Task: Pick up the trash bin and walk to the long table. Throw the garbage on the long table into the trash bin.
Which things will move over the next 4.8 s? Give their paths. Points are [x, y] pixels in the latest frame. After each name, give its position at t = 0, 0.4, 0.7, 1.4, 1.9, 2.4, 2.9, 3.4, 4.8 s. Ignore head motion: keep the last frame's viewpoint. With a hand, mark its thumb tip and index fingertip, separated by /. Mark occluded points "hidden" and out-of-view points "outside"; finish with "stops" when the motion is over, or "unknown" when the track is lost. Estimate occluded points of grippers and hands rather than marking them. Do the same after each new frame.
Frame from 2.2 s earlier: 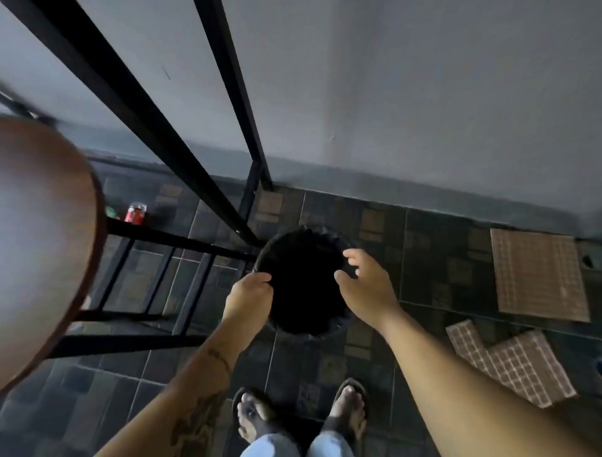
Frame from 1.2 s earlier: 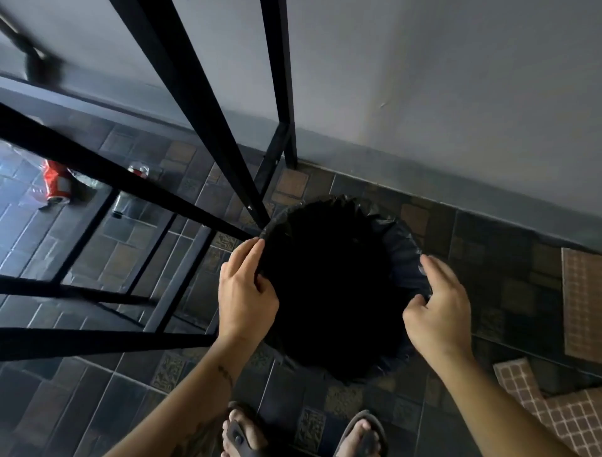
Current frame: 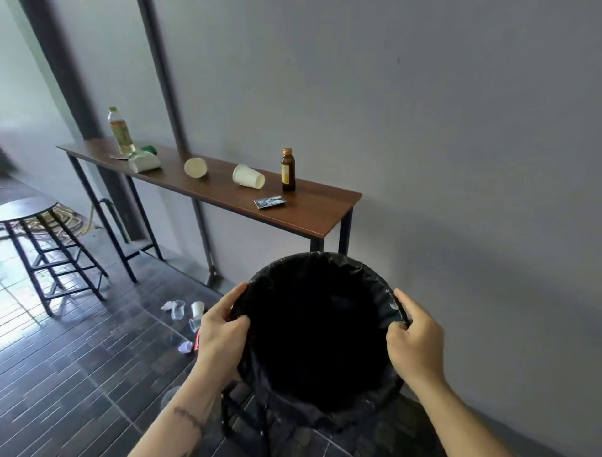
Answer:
black lined trash bin: [320, 337] [251, 319] [206, 291] [173, 251] [188, 252] [195, 252] [183, 242] [192, 240] [190, 241]
small blue and silver wrapper: [269, 202] [269, 202] [269, 202] [269, 202] [265, 203] [260, 201] [185, 252] hidden hidden
small brown glass bottle: [288, 171] [288, 171] [288, 171] [288, 171] [288, 171] [288, 171] [288, 171] [288, 171] [190, 246]
left hand: [246, 325]/[251, 285] [180, 317]/[181, 281] [139, 288]/[152, 248] [115, 255]/[120, 227] [133, 252]/[129, 230] [143, 255]/[139, 235] [132, 246]/[138, 225] [147, 238]/[152, 220] [139, 246]/[137, 228]
right hand: [400, 327]/[397, 289] [323, 296]/[328, 263] [272, 272]/[273, 246] [236, 226]/[228, 210] [260, 206]/[268, 194] [258, 203]/[264, 196] [182, 246]/[192, 238] [256, 181]/[268, 173] [202, 252]/[203, 248]

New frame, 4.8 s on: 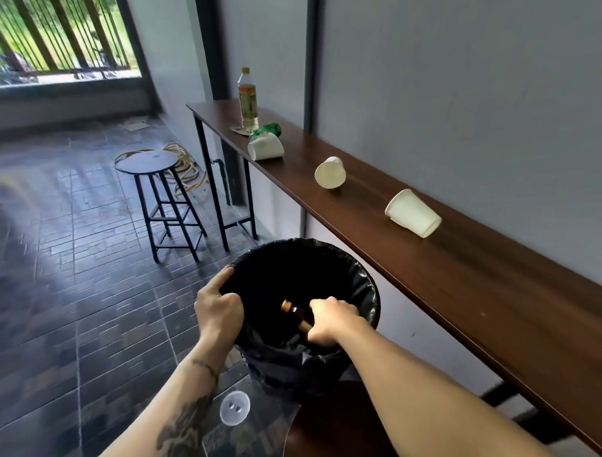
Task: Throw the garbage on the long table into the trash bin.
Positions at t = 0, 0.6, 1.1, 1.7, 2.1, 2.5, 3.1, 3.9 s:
black lined trash bin: [303, 311] [290, 307] [304, 314] [282, 308] [212, 291] [190, 267] [225, 225] [209, 206]
small brown glass bottle: [301, 316] [286, 338] [286, 338] [286, 338] [286, 338] [286, 338] [286, 338] hidden
white paper cup: [413, 213] [402, 210] [405, 212] [270, 283] [235, 302] [294, 300] stops
white paper cup: [330, 172] [330, 172] [330, 172] [330, 172] [330, 172] [330, 172] [326, 163] [212, 198]
left hand: [232, 306]/[236, 269] [229, 297]/[230, 262] [238, 306]/[240, 266] [211, 300]/[217, 261] [153, 270]/[170, 239] [136, 243]/[156, 215] [180, 208]/[195, 188] [178, 185]/[194, 169]
right hand: [315, 333]/[316, 320] [395, 223]/[402, 200] [410, 228]/[423, 202] [279, 300]/[271, 268] [224, 289]/[232, 258] [246, 216]/[262, 190] [311, 169]/[332, 152] [199, 203]/[215, 187]

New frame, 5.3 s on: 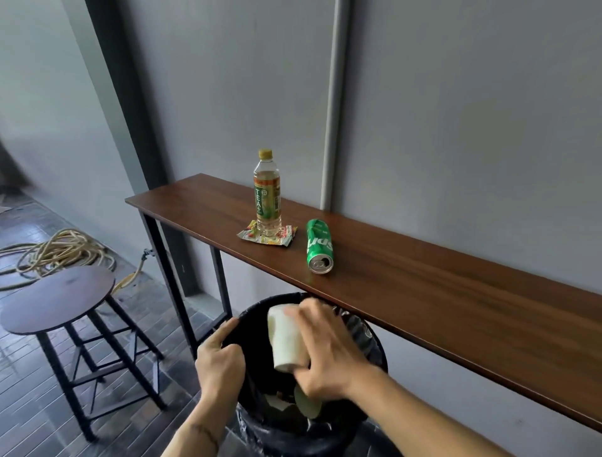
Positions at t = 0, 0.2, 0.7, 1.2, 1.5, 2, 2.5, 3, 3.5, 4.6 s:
black lined trash bin: [306, 372] [292, 364] [263, 353] [243, 355] [245, 347] [231, 329] [221, 326] [228, 322] [222, 324] [231, 344]
squashed white paper cup: [287, 337] [266, 367] [266, 367] [266, 367] [266, 367] [266, 367] [266, 367] [266, 367] [266, 367] hidden
green soda can: [319, 246] [319, 246] [309, 241] [240, 285] [230, 335] [219, 312] stops
tea bottle with yellow cap: [267, 193] [267, 193] [267, 193] [267, 193] [267, 193] [267, 193] [263, 191] [202, 264] [189, 298] [189, 298]
colorful snack packet: [267, 235] [267, 235] [267, 235] [267, 235] [267, 235] [267, 235] [267, 235] [267, 235] [263, 230] [234, 354]
left hand: [234, 360]/[242, 317] [225, 350]/[237, 309] [196, 333]/[215, 297] [186, 327]/[203, 293] [179, 327]/[194, 292] [166, 319]/[183, 283] [159, 314]/[177, 280] [170, 306]/[183, 275] [160, 317]/[175, 282] [169, 327]/[182, 294]
right hand: [290, 367]/[286, 311] [272, 360]/[272, 307] [309, 259]/[315, 234] [255, 315]/[251, 287] [245, 347]/[237, 324] [253, 218]/[286, 199] [254, 202]/[270, 193] [188, 283]/[207, 271] [237, 247]/[232, 239] [228, 340]/[238, 328]

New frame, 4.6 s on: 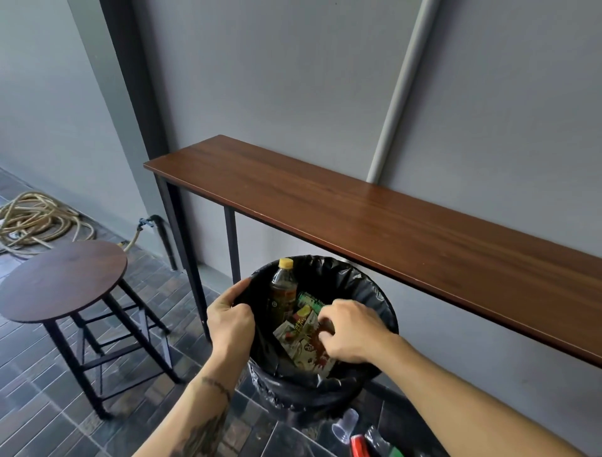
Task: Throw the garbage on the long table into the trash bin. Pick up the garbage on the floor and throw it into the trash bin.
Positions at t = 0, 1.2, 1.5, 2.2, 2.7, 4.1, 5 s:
black lined trash bin: [318, 335] outside outside [266, 432] [265, 436] [270, 427] [270, 427]
colorful snack packet: [306, 341] [268, 444] stops
red soda can: hidden hidden hidden outside outside outside [357, 450]
left hand: [245, 318]/[253, 281] outside/[293, 454] outside [240, 446]/[236, 427] [240, 451]/[234, 433] outside/[364, 442] outside
right hand: [320, 332]/[320, 317] outside/[408, 432] outside/[367, 447] [314, 430]/[309, 407] [310, 430]/[302, 406] outside/[388, 446] outside/[363, 442]

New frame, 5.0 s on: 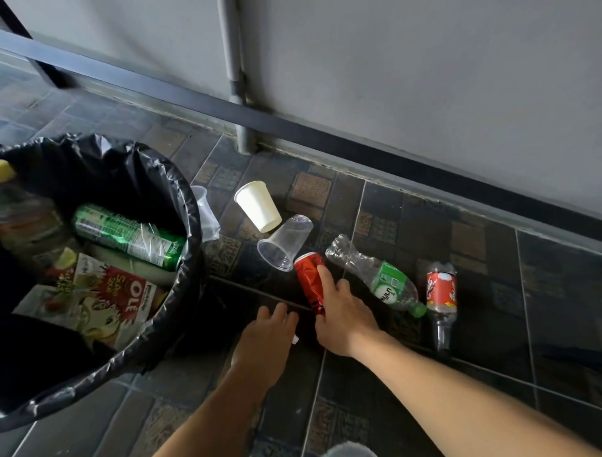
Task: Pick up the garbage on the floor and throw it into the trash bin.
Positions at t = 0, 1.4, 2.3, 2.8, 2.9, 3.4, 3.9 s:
red soda can: [312, 278] [112, 307] stops
clear bottle with green label: [376, 275] hidden [370, 277] [339, 295] [335, 293] [353, 172] [22, 147]
clear bottle with red label: [441, 302] [441, 302] [441, 302] [425, 290] [424, 287] [400, 208] [92, 173]
left hand: [285, 341]/[296, 312] [70, 206]/[99, 162] [343, 297]/[372, 254] [329, 323]/[331, 264] [331, 325]/[319, 265] [364, 251]/[330, 162] outside
right hand: [318, 316]/[322, 261] [281, 230]/[290, 172] [436, 332]/[476, 292] [406, 313]/[441, 277] [403, 312]/[427, 281] [363, 223]/[376, 169] [81, 231]/[118, 166]

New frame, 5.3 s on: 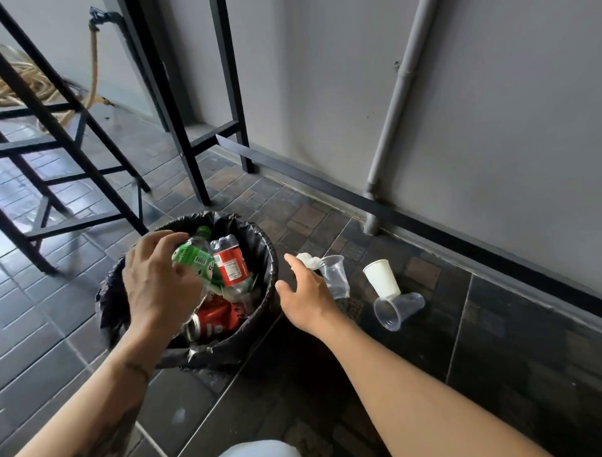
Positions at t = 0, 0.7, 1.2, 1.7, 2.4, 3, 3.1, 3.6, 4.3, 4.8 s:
crumpled white tissue: [309, 261] [318, 264] [325, 267] [333, 274] [332, 279] [311, 210] [268, 199] [181, 294] hidden hidden
dented clear plastic cup: [334, 276] [334, 276] [339, 281] [344, 292] [344, 301] [324, 241] [286, 231] [183, 313] [178, 315] [171, 320]
clear plastic cup: [398, 310] [391, 308] [409, 326] [393, 302] [387, 309] [366, 253] [338, 242] [234, 313] [229, 306] [233, 306]
white paper cup: [382, 279] [382, 279] [382, 279] [378, 278] [378, 279] [359, 213] [330, 197] [228, 281] [214, 290] [211, 289]
left hand: [180, 273]/[186, 237] [342, 264]/[319, 242] [347, 276]/[325, 263] [344, 284]/[335, 268] [346, 295]/[335, 277] [325, 238]/[313, 207] [284, 228]/[269, 196] [199, 321]/[167, 263] [191, 316]/[177, 282] [116, 286]/[110, 262]
right hand: [278, 283]/[286, 256] [390, 320]/[391, 293] [404, 335]/[403, 317] [395, 292]/[389, 262] [392, 298]/[389, 284] [381, 234]/[377, 227] [354, 221]/[347, 214] [245, 279]/[238, 256] [253, 300]/[234, 289] [275, 262]/[273, 242]

